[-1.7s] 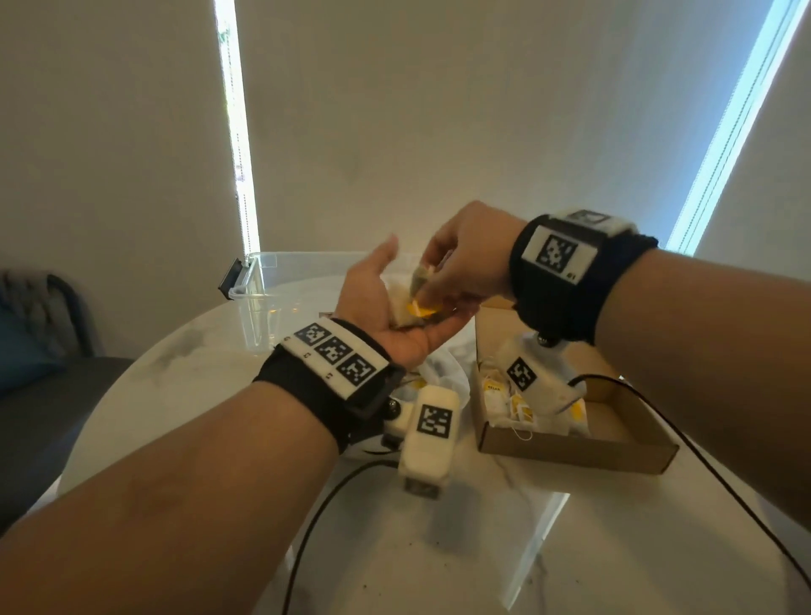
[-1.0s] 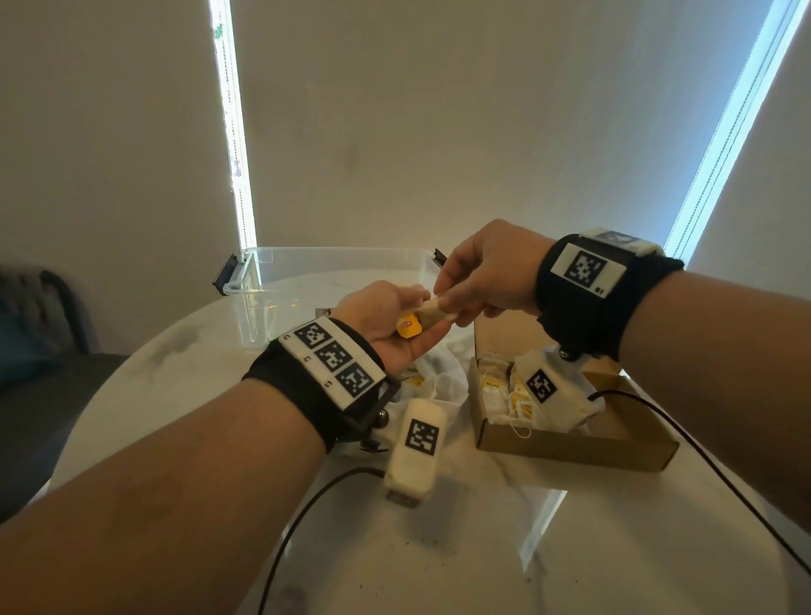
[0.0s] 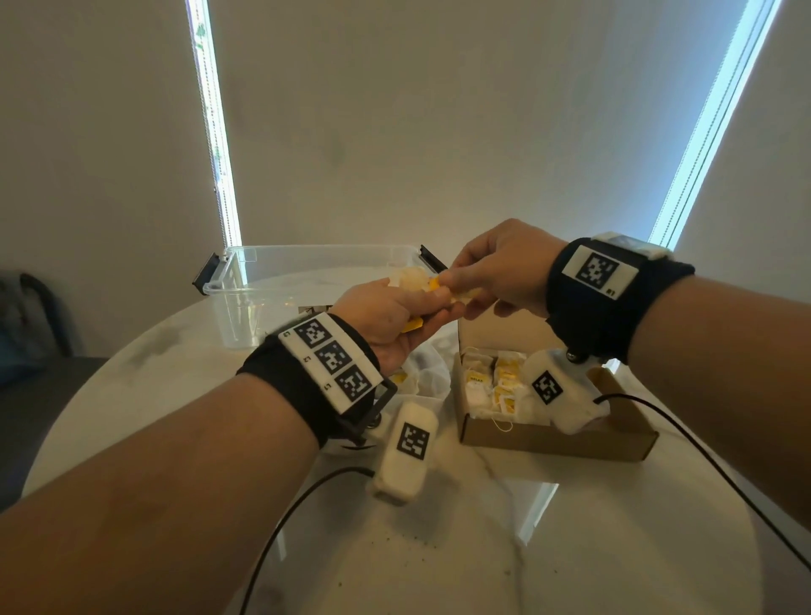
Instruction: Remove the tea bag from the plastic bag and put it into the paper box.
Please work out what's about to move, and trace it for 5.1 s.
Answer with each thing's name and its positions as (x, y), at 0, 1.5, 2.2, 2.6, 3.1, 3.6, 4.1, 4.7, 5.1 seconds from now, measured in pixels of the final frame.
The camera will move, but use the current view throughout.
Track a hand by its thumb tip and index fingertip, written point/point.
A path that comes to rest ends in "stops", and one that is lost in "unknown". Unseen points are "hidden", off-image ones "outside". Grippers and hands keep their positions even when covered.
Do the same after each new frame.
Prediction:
tea bag with yellow tag: (423, 281) (476, 262) (522, 287) (547, 292) (588, 376) (561, 403) hidden hidden hidden
tea bag with yellow tag: hidden hidden hidden hidden hidden hidden (500, 343) (517, 317) (533, 297)
left hand: (445, 294)/(449, 284) (463, 275)/(474, 288) (527, 299)/(516, 310) (527, 302)/(517, 308) (510, 389)/(504, 390) (505, 416)/(489, 418) (508, 333)/(512, 342) (512, 292)/(547, 322) (522, 312)/(521, 318)
right hand: (432, 274)/(442, 284) (485, 261)/(488, 252) (525, 288)/(521, 282) (553, 293)/(548, 279) (583, 368)/(581, 360) (561, 409)/(554, 398) (560, 353)/(568, 349) (516, 291)/(517, 299) (542, 279)/(535, 283)

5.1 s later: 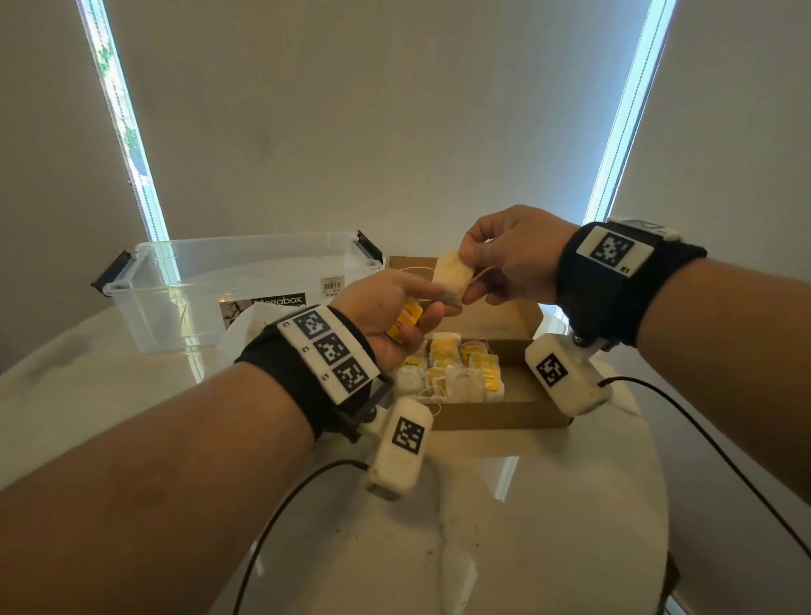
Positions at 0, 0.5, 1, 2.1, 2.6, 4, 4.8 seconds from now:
tea bag with yellow tag: (452, 274) (466, 273) (452, 293) (461, 222) (439, 217) (452, 146) (423, 155)
left hand: (441, 290)/(444, 297) (409, 282)/(421, 293) (435, 263)/(457, 307) (473, 229)/(443, 235) (438, 207)/(431, 233) (456, 122)/(450, 149) (424, 134)/(422, 158)
right hand: (460, 255)/(454, 260) (475, 265)/(469, 253) (457, 278)/(459, 271) (472, 197)/(467, 190) (460, 209)/(455, 213) (403, 298)/(393, 289) (429, 261)/(406, 268)

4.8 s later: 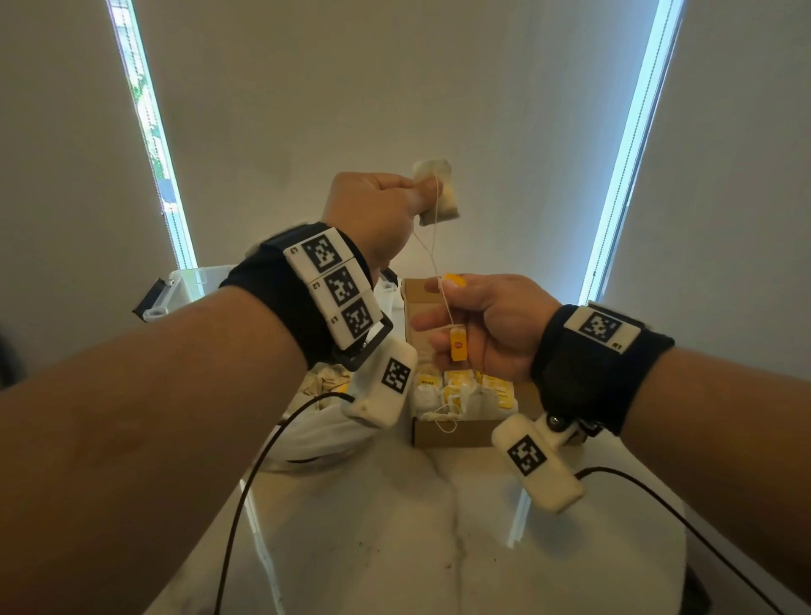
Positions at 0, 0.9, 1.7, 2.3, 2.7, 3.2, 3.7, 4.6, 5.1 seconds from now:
tea bag with yellow tag: (436, 191) (453, 191) (432, 199) (455, 203) (440, 213) (417, 237) (462, 294) (514, 351) (513, 407)
left hand: (436, 173)/(435, 194) (455, 169)/(449, 196) (434, 182)/(431, 203) (461, 180)/(458, 198) (442, 189)/(440, 206) (422, 217)/(419, 235) (452, 280)/(456, 303) (488, 357)/(474, 358) (454, 424)/(439, 410)
right hand: (443, 286)/(421, 293) (413, 290)/(417, 283) (467, 307)/(426, 292) (430, 310)/(397, 296) (447, 251)/(403, 298) (449, 312)/(455, 329) (463, 277)/(463, 255) (501, 345)/(502, 340) (507, 408)/(503, 393)

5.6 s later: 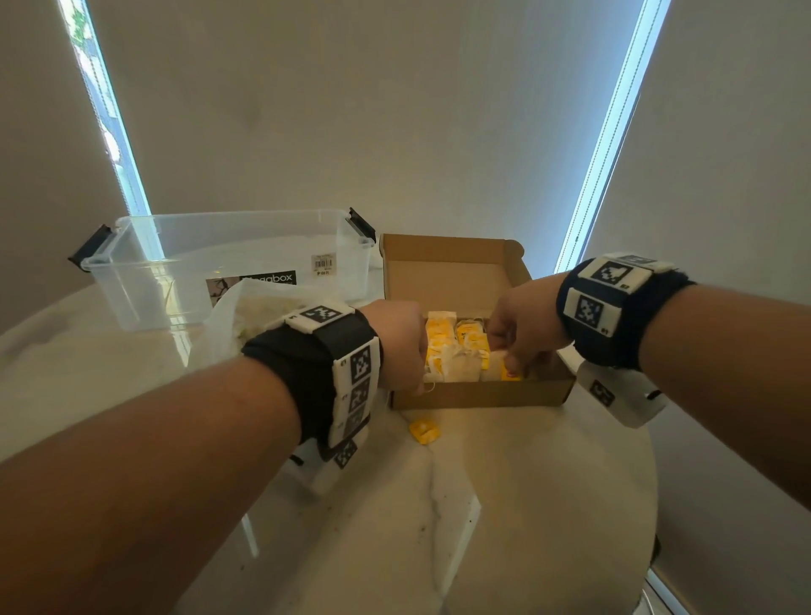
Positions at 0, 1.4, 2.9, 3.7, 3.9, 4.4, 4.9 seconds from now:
tea bag with yellow tag: hidden (382, 234) (533, 354) (509, 369) (508, 371) (497, 368) (494, 369)
left hand: (432, 377)/(420, 367) (380, 228)/(404, 216) (440, 385)/(439, 359) (434, 377)/(423, 372) (435, 377)/(422, 372) (437, 380)/(423, 372) (435, 390)/(424, 369)
right hand: (503, 368)/(502, 359) (456, 290)/(445, 289) (527, 348)/(524, 341) (502, 371)/(497, 366) (500, 373)/(494, 369) (493, 371)/(489, 365) (489, 376)/(495, 357)

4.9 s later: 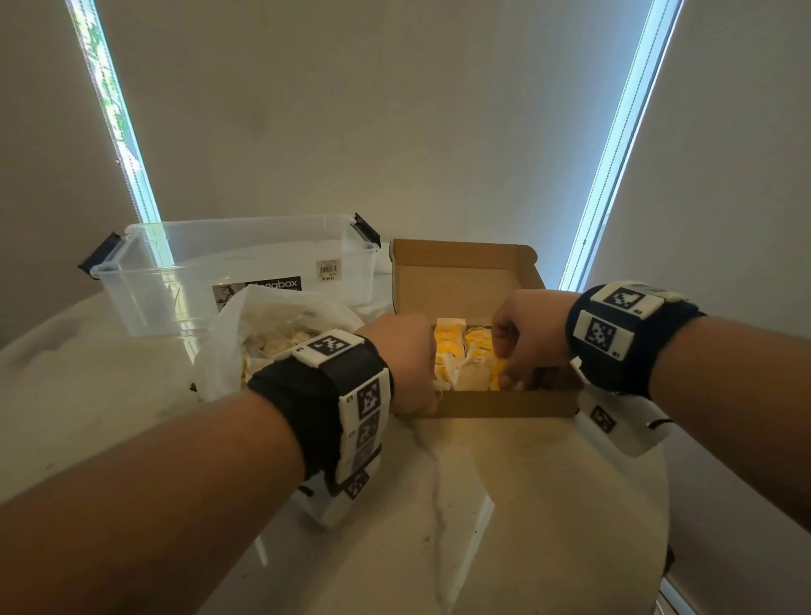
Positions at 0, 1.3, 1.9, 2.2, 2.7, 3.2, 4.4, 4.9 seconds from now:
bunch of tea bags: hidden hidden (273, 298) (275, 223) (334, 285) (347, 254) (415, 318) (388, 365)
tea bag with yellow tag: hidden hidden hidden hidden hidden hidden (449, 264) (519, 362)
left hand: (440, 396)/(429, 375) (252, 385)/(243, 341) (244, 246)/(225, 239) (217, 210)/(265, 267) (310, 234)/(345, 232) (330, 229)/(372, 218) (453, 276)/(463, 291) (427, 354)/(426, 355)
right hand: (495, 382)/(501, 362) (251, 385)/(270, 362) (273, 310)/(267, 299) (254, 204)/(248, 184) (286, 262)/(297, 261) (379, 268)/(415, 291) (450, 279)/(449, 263) (522, 358)/(507, 354)

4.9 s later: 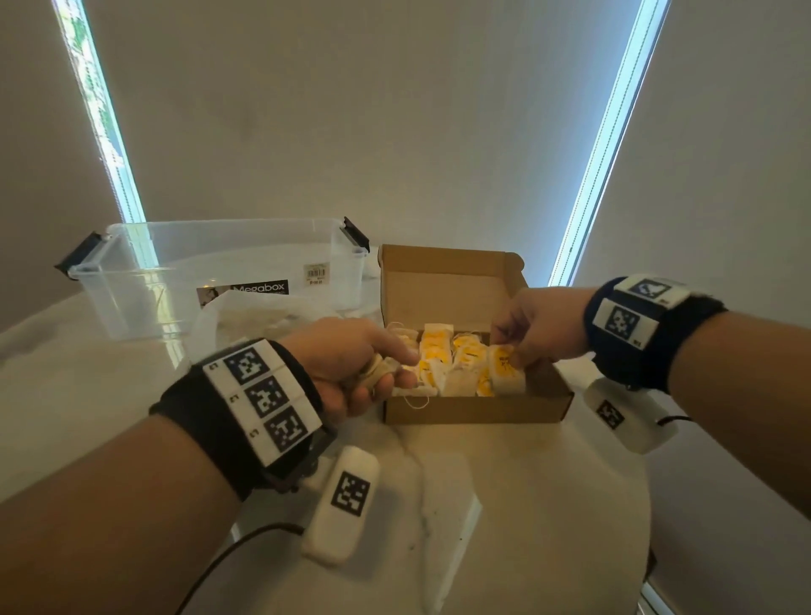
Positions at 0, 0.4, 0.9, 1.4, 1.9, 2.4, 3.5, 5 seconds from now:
bunch of tea bags: (375, 372) (379, 387) (387, 386) (419, 324) (439, 309) (406, 297) (400, 330) (391, 324)
tea bag with yellow tag: (506, 369) (502, 373) (498, 386) stops
crumpled tea bag: hidden hidden hidden hidden hidden (458, 253) (516, 357) (520, 354)
left hand: (414, 360)/(413, 361) (415, 380)/(413, 385) (418, 379)/(418, 384) (452, 302)/(444, 315) (434, 266)/(456, 282) (435, 242)/(447, 280) (442, 370)/(426, 373) (432, 358)/(425, 360)
right hand: (508, 365)/(493, 361) (507, 363)/(503, 363) (497, 383)/(504, 377) (514, 313)/(520, 311) (439, 301)/(451, 298) (471, 245)/(460, 227) (512, 352)/(511, 347) (514, 343)/(517, 337)

